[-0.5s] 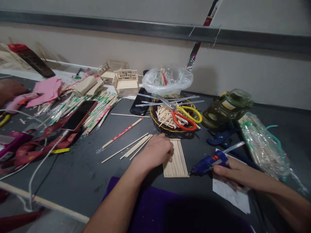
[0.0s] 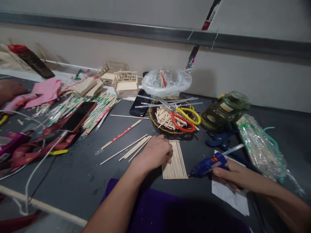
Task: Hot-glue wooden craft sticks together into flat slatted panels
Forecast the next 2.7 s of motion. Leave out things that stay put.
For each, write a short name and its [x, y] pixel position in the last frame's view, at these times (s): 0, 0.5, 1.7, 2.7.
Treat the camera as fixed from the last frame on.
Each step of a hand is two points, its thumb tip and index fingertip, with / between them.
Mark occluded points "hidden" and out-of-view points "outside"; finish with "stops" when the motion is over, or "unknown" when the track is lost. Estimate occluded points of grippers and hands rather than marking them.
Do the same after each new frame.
right hand: [213, 171]/[226, 183] [212, 171]/[220, 181] [212, 170]/[225, 182] [215, 175]/[224, 183]

